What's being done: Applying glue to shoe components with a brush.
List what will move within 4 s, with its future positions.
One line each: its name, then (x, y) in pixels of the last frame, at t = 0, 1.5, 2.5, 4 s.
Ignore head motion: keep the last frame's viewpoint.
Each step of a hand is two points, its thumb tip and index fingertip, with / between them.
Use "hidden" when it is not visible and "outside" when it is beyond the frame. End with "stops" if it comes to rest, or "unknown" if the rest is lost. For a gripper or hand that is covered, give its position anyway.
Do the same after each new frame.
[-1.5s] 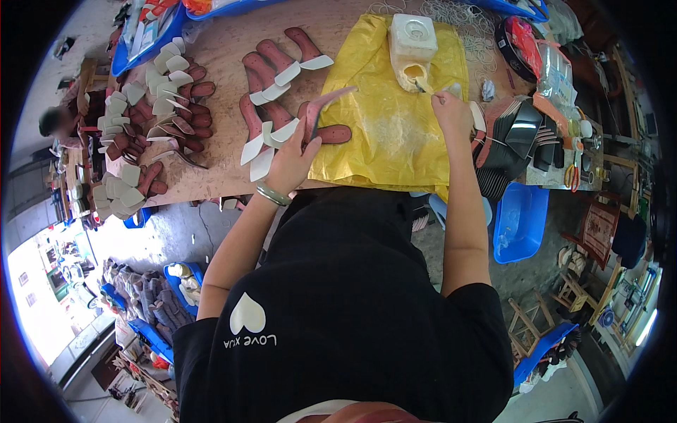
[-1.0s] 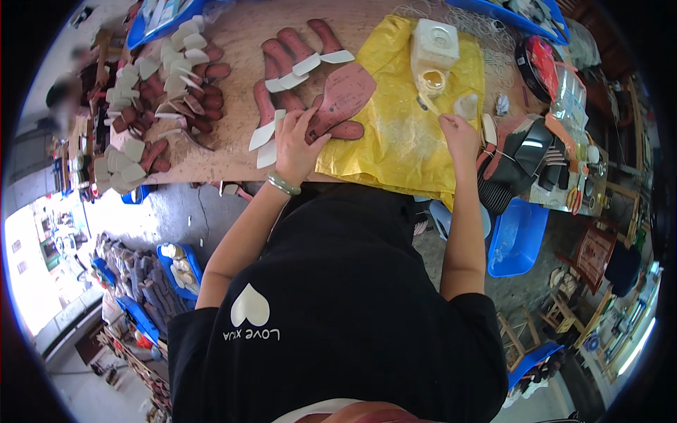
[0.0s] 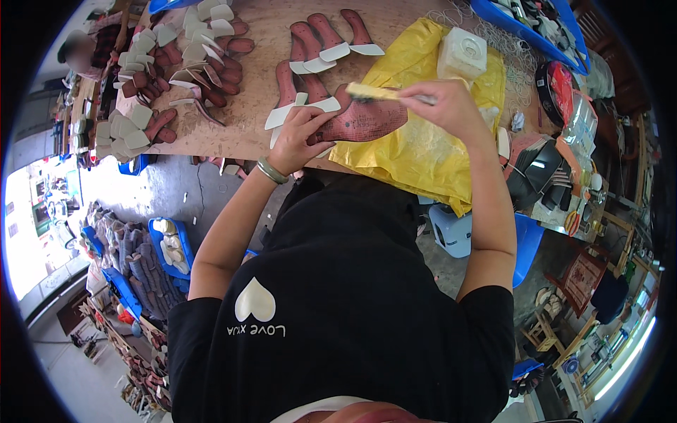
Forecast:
glue brush: (389, 95) (267, 93) (254, 59) (428, 140)
red insole with white pad: (353, 122) (214, 108) (163, 133) (157, 130)
left hand: (329, 146)/(333, 115) (220, 140)/(204, 119) (175, 138)/(174, 138) (360, 39)/(376, 32)
right hand: (409, 105)/(407, 97) (280, 100)/(278, 93) (265, 61)/(268, 55) (433, 157)/(438, 156)

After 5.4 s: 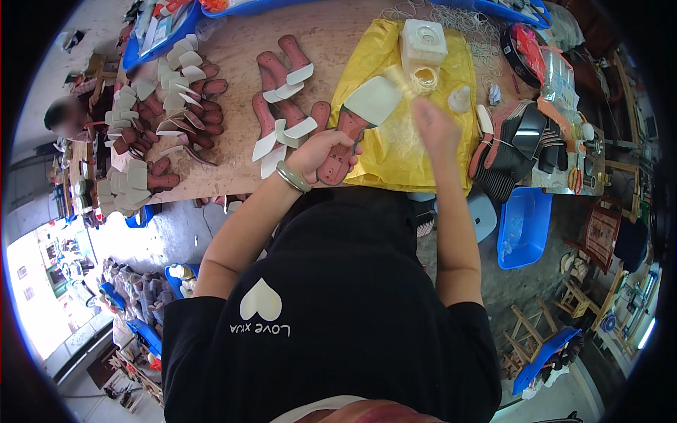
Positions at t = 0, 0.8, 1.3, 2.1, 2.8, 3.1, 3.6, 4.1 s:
glue brush: (407, 90) (350, 116) (439, 83) (362, 113) (321, 111) (378, 117) (362, 136) (425, 92)
red insole with white pad: (352, 127) (325, 129) (324, 115) (307, 113) (300, 146) (288, 142) (277, 137) (293, 132)
left hand: (349, 141)/(358, 140) (318, 129)/(338, 132) (325, 145)/(305, 119) (311, 146)/(293, 124) (298, 169)/(290, 142) (291, 175)/(280, 149) (287, 171)/(271, 145) (293, 166)/(281, 140)
right hand: (418, 111)/(420, 107) (373, 115)/(373, 113) (444, 88)/(446, 87) (383, 122)/(382, 116) (345, 109)/(343, 102) (391, 111)/(392, 107) (385, 134)/(384, 129) (437, 98)/(439, 94)

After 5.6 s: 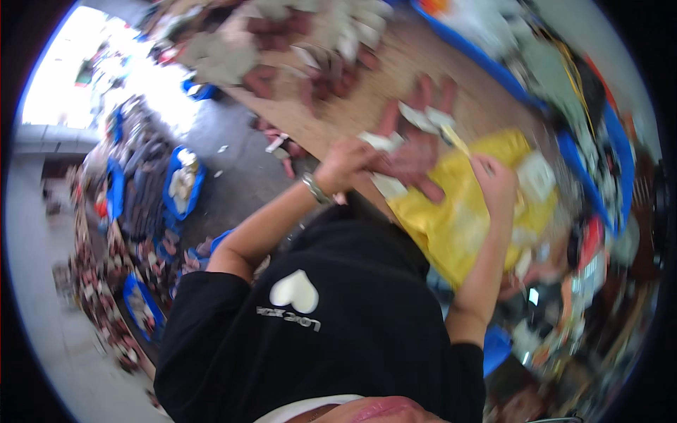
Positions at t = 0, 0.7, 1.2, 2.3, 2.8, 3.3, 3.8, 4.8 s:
glue brush: (462, 147) (409, 114) (357, 119) (469, 164) (488, 244) (515, 219) (495, 226) (499, 217)
red insole with white pad: (400, 161) (323, 119) (265, 106) (267, 80) stops
red insole with white pad: (445, 104) (445, 104) (445, 104) (445, 104) (444, 116) (442, 118) (461, 194) (453, 187)
left hand: (370, 179)/(382, 154) (324, 151)/(316, 122) (286, 111)/(282, 107) (386, 88)/(392, 81) (445, 109)/(456, 111) (446, 124)/(443, 124) (454, 198)/(460, 202) (448, 188)/(454, 195)
right hand: (472, 162)/(473, 158) (425, 120)/(424, 115) (371, 129)/(372, 123) (469, 186)/(472, 183) (485, 260)/(487, 260) (515, 224)/(514, 226) (492, 242)/(491, 240) (493, 232)/(495, 230)

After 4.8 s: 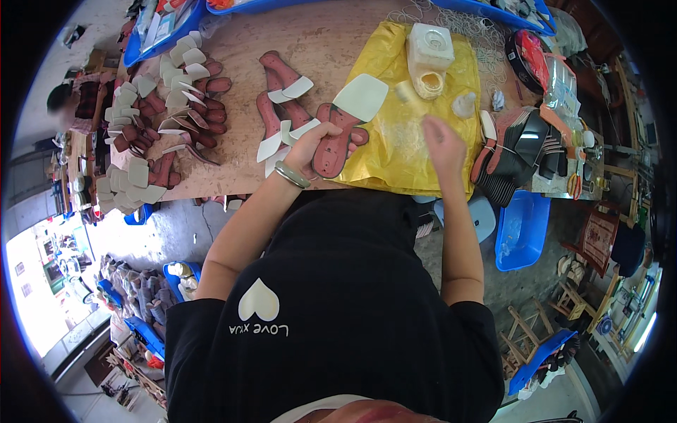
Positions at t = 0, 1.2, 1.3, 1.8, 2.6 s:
glue brush: (415, 106) (397, 122) (398, 117) (378, 85) (338, 86)
red insole with white pad: (343, 125) (346, 105) (347, 109) (330, 126) (271, 140)
left hand: (339, 129)/(353, 128) (343, 134)/(328, 106) (339, 138)/(328, 108) (314, 156)/(311, 124) (272, 176)/(252, 153)
right hand: (421, 125)/(422, 120) (415, 135)/(415, 130) (415, 131)/(414, 125) (394, 98)/(393, 90) (358, 94)/(356, 90)

